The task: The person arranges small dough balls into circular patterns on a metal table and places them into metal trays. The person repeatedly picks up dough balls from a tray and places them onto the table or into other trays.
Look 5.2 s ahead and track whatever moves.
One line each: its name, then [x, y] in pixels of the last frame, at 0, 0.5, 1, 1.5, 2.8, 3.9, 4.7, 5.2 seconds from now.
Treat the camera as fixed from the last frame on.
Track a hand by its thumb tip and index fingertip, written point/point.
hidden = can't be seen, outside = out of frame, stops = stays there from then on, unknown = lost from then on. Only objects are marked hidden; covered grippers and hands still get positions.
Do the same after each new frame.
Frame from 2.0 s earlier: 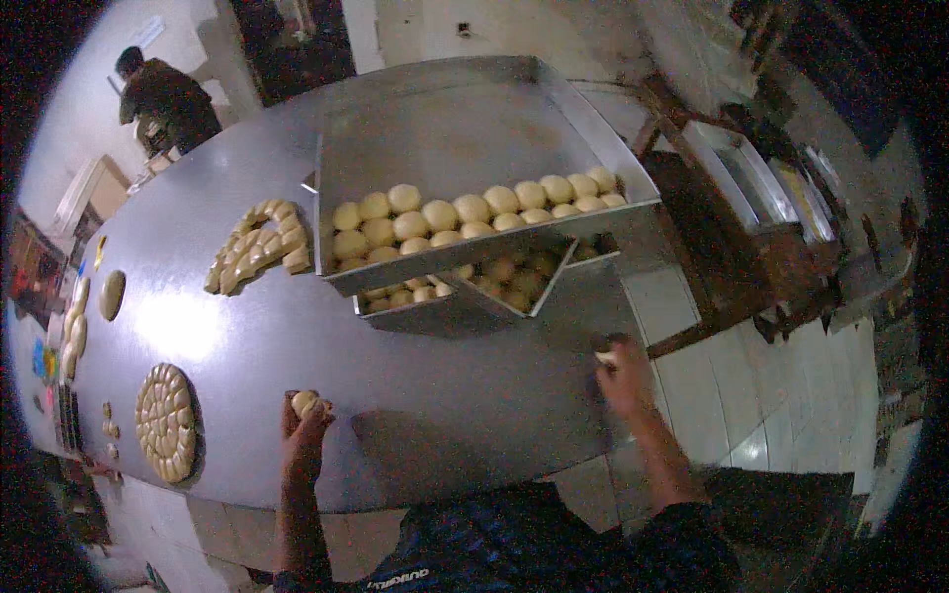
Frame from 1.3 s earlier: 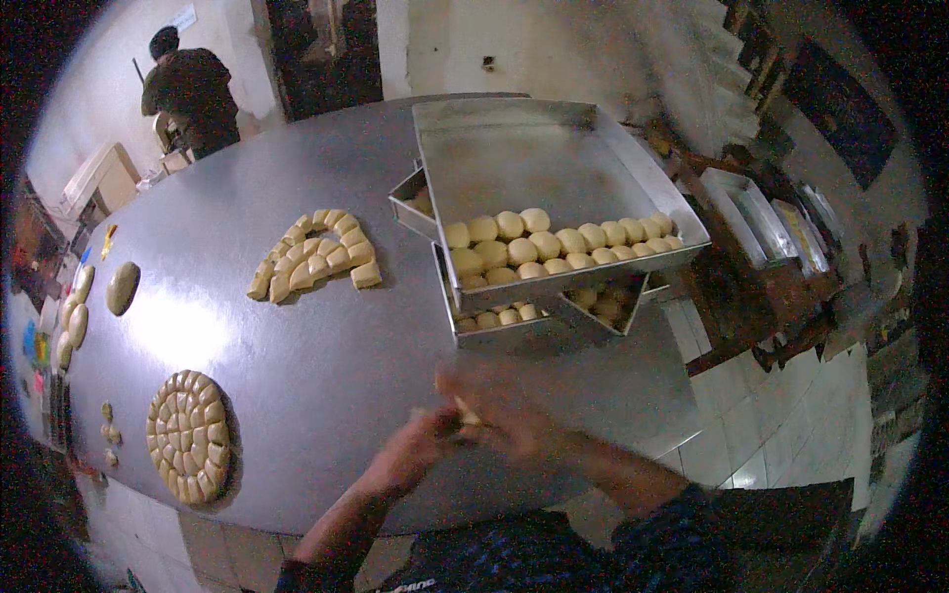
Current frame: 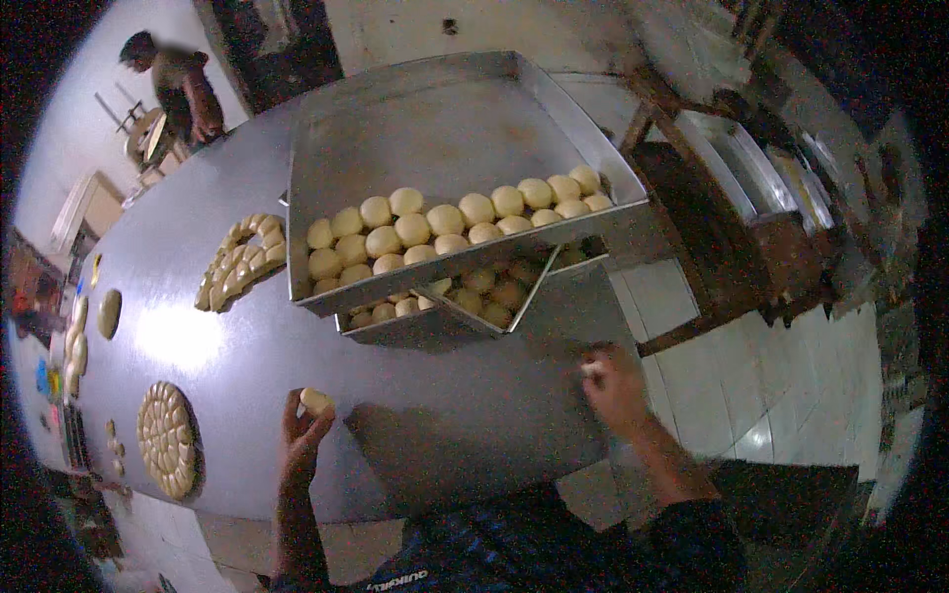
small dough ball: [593, 368] [435, 188] stops
small dough ball: [314, 402] [338, 410] [550, 378] hidden [464, 179] stops
small dough ball: hidden hidden hidden hidden [356, 405] [527, 384] [608, 245] [494, 172]
small dough ball: hidden hidden hidden hidden [319, 423] [291, 412] [327, 437] [389, 400]
left hand: [325, 405]/[315, 407] [313, 406]/[328, 406] [251, 344]/[251, 345] [249, 281]/[231, 284] [336, 435]/[319, 416] [312, 410]/[303, 391] [344, 431]/[336, 434] [380, 436]/[381, 422]
right hand: [586, 376]/[590, 360] [464, 123]/[457, 128] [532, 398]/[531, 374] [530, 351]/[545, 339] [481, 154]/[489, 136] [510, 388]/[523, 370] [628, 234]/[618, 218] [389, 351]/[383, 325]

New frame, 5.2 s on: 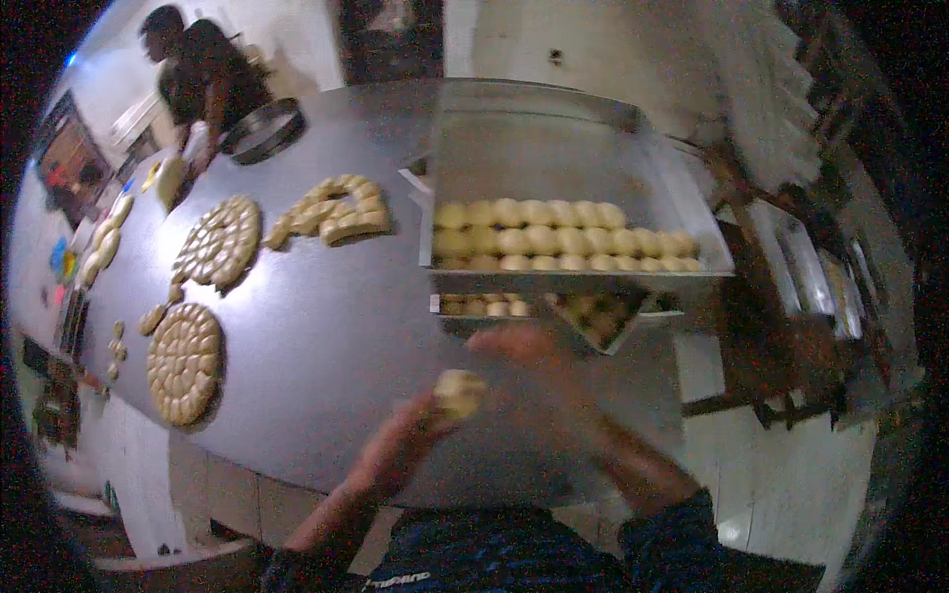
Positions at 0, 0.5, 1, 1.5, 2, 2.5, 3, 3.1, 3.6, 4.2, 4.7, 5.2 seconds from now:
small dough ball: [458, 393] [523, 411] [580, 424] [568, 415] [658, 223] [644, 218] stops
small dough ball: hidden hidden hidden [348, 343] [448, 389] [558, 382] [629, 373] [583, 370] [634, 407] [663, 221] stops
small dough ball: hidden hidden hidden [331, 327] [416, 376] [346, 378] [347, 372] [375, 385] [364, 372] [422, 364] [511, 409] [577, 439]
left hand: [449, 426]/[451, 412] [287, 231]/[272, 220] [285, 253]/[277, 245] [332, 341]/[334, 315] [438, 389]/[433, 358] [343, 371]/[346, 365] [362, 396]/[357, 370] [377, 402]/[375, 369] [405, 384]/[384, 380] [408, 364]/[432, 360] [611, 250]/[613, 251] [688, 208]/[670, 203]
right hand: [520, 344]/[511, 320] [527, 400]/[544, 380] [565, 416]/[578, 408] [570, 408]/[578, 397] [692, 200]/[696, 191] [546, 427]/[557, 401] [620, 375]/[632, 372] [576, 383]/[589, 375] [631, 412]/[641, 401] [652, 253]/[642, 234] [635, 386]/[655, 377] [590, 438]/[603, 428]

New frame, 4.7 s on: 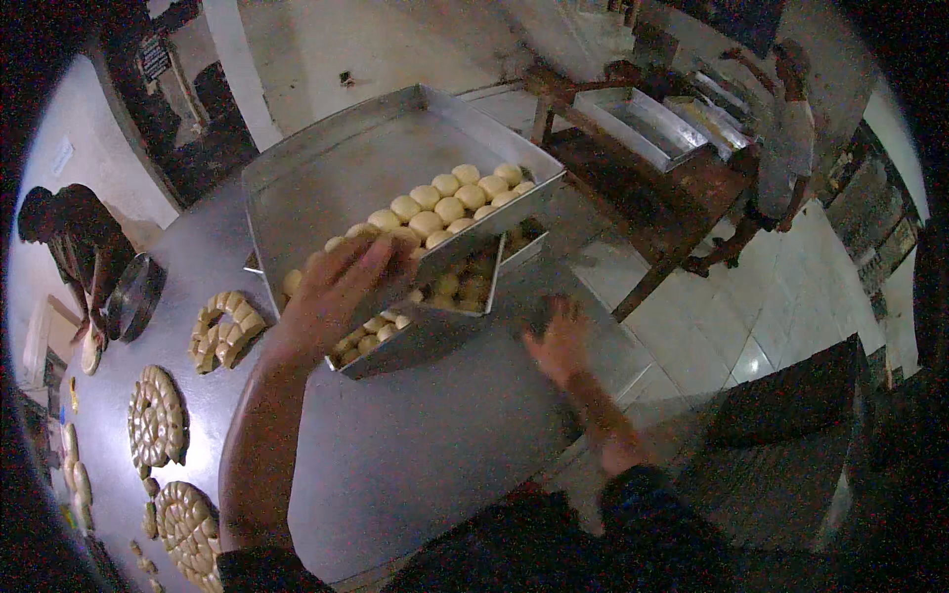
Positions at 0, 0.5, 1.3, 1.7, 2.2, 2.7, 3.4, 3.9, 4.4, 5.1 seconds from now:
small dough ball: [445, 413] [525, 395] [567, 311] [470, 170] stops
small dough ball: hidden hidden hidden hidden hidden hidden [519, 395] [541, 336] [535, 358] [476, 166]
small dough ball: hidden hidden hidden hidden hidden hidden [288, 453] [344, 470] [390, 454] [383, 441]
small dough ball: hidden hidden hidden hidden hidden hidden [251, 458] [319, 467] [360, 458] [346, 451]
left hand: [377, 251]/[395, 245] [476, 150]/[461, 156] [465, 177]/[464, 169] [442, 184]/[443, 165] [212, 404]/[212, 406] [211, 335]/[197, 338] [268, 451]/[256, 451] [341, 479]/[323, 452] [377, 461]/[367, 450] [364, 458]/[348, 441]
right hand: [536, 323]/[548, 303] [527, 391]/[532, 375] [572, 303]/[564, 291] [495, 122]/[496, 116] [451, 445]/[427, 419] [454, 443]/[430, 417] [504, 405]/[495, 380] [525, 342]/[535, 329] [532, 359]/[530, 347] [442, 277]/[427, 260]

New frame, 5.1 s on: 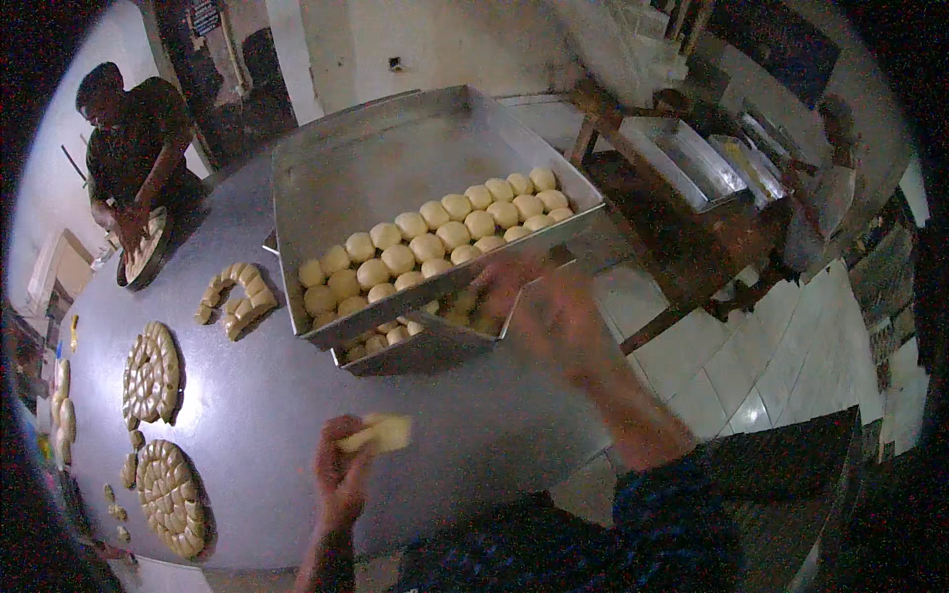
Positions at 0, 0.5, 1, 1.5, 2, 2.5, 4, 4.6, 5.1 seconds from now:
small dough ball: [391, 431] [528, 404] [527, 417] [573, 351] [418, 112] [326, 237] stops
small dough ball: [354, 439] [322, 456] [332, 453] [374, 441] [326, 458] [484, 430] [604, 379] [354, 221] [354, 221]
small dough ball: hidden hidden hidden hidden hidden hidden [315, 436] [319, 453] [443, 419]
small dough ball: hidden hidden hidden hidden hidden hidden [281, 436] [268, 470] [370, 419]
small dough ball: hidden hidden hidden hidden hidden hidden [304, 463] [365, 447] [419, 430]
left hand: [371, 449]/[359, 429] [329, 449]/[318, 456] [338, 452]/[330, 448] [378, 451]/[366, 439] [310, 460]/[316, 460] [374, 428]/[382, 411] [291, 442]/[290, 432] [287, 468]/[266, 450] [367, 418]/[355, 403]
right hand: [505, 294]/[492, 271] [514, 369]/[525, 346] [513, 402]/[521, 388] [570, 351]/[576, 334] [417, 99]/[427, 82] [454, 428]/[448, 408] [593, 385]/[596, 373] [320, 311]/[325, 279] [538, 415]/[540, 389]

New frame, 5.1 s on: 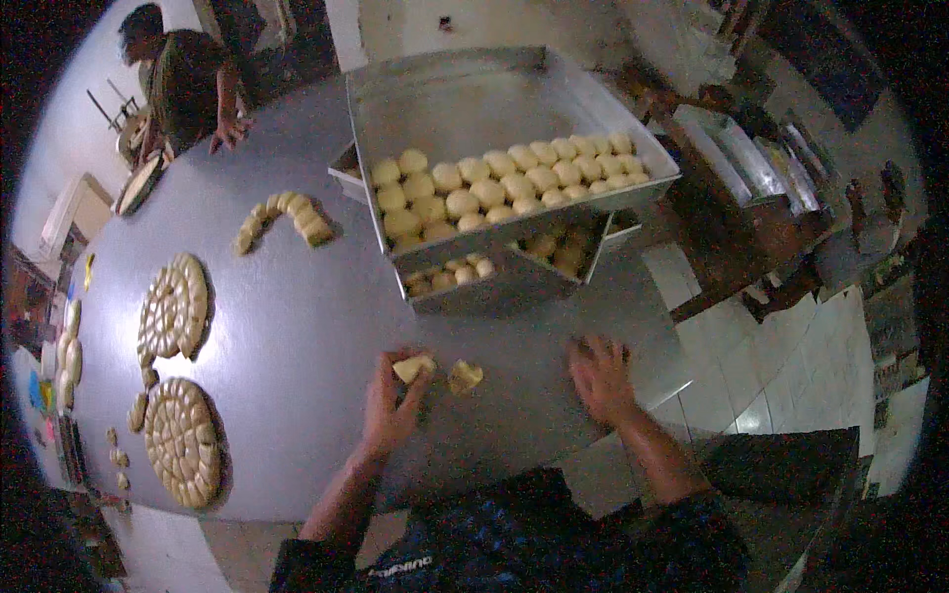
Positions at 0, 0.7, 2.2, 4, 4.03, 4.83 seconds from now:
small dough ball: [488, 370] [614, 324] [444, 148] stops
small dough ball: [412, 368] [337, 392] [586, 397] [469, 142] stops
small dough ball: [464, 377] [464, 377] [464, 377] [366, 396] [370, 397] [604, 358]
left hand: [410, 366]/[396, 351] [336, 390]/[338, 382] [434, 408]/[440, 383] [384, 392]/[370, 386] [376, 394]/[366, 386] [319, 220]/[287, 212]
right hand: [576, 369]/[580, 343] [598, 317]/[606, 310] [581, 386]/[579, 365] [499, 93]/[501, 95] [493, 101]/[493, 103] [582, 365]/[590, 349]

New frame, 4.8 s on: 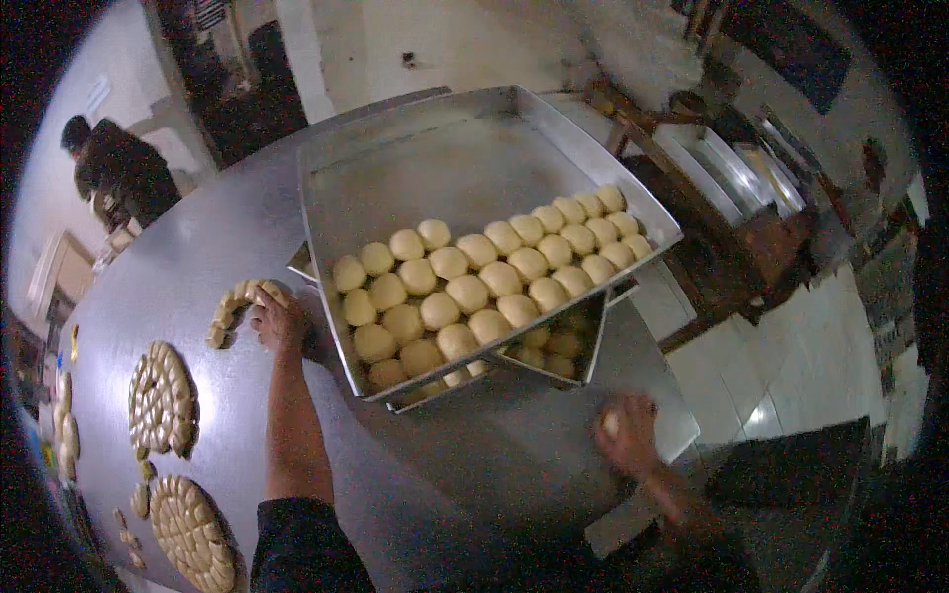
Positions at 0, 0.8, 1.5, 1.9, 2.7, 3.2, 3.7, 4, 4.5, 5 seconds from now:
small dough ball: [611, 424] [609, 372] [472, 212] stops
small dough ball: hidden [336, 437] [373, 486] [587, 448] [616, 358] [616, 113] [499, 203] stops
small dough ball: hidden [319, 441] [338, 518] [350, 494] [384, 493] [376, 498] [514, 445] [609, 437] [601, 440] [611, 430]
curved strip of cut dough pieces: [245, 292] [245, 292] [245, 292] [245, 292] [245, 292] [245, 292] [245, 292] [245, 292] [276, 293] [504, 482]
left hand: [301, 291]/[267, 284] [334, 455]/[323, 434] [366, 523]/[347, 500] [368, 495]/[360, 483] [409, 495]/[396, 491] [389, 504]/[376, 494] [391, 445]/[400, 437] [223, 331]/[215, 343] [293, 301]/[279, 289] [460, 500]/[454, 478]
right hand: [588, 433]/[596, 416] [611, 387]/[621, 369] [476, 231]/[471, 211] [580, 460]/[579, 435] [607, 384]/[617, 369] [618, 138]/[619, 119] [516, 464]/[501, 437] [607, 436]/[603, 422] [599, 445]/[598, 430] [604, 441]/[601, 421]

